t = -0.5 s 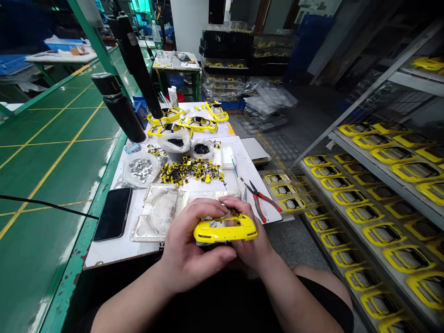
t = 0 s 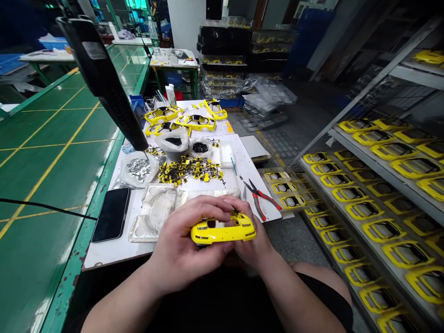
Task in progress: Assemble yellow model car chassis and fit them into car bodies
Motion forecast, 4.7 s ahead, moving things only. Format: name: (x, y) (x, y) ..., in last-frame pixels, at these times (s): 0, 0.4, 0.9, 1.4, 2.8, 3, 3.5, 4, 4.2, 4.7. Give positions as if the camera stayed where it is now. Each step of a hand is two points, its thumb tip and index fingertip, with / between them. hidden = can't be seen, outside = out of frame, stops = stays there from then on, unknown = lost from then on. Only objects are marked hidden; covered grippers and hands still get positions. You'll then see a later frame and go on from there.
yellow model car body: (223, 229) (222, 230) (223, 234) (236, 243) (230, 239) (230, 240) (226, 243) (223, 245) (223, 242) (224, 236)
left hand: (234, 243)/(234, 224) (234, 244)/(233, 218) (239, 255)/(230, 216) (242, 253)/(246, 220) (239, 245)/(240, 221) (237, 246)/(240, 221) (236, 256)/(235, 223) (240, 282)/(227, 225) (242, 287)/(225, 226) (237, 256)/(232, 224)
right hand: (223, 223)/(224, 202) (224, 222)/(224, 203) (266, 261)/(232, 213) (254, 234)/(247, 228) (246, 225)/(245, 234) (245, 224)/(242, 232) (269, 242)/(240, 228) (251, 265)/(236, 225) (249, 260)/(236, 222) (250, 252)/(237, 218)

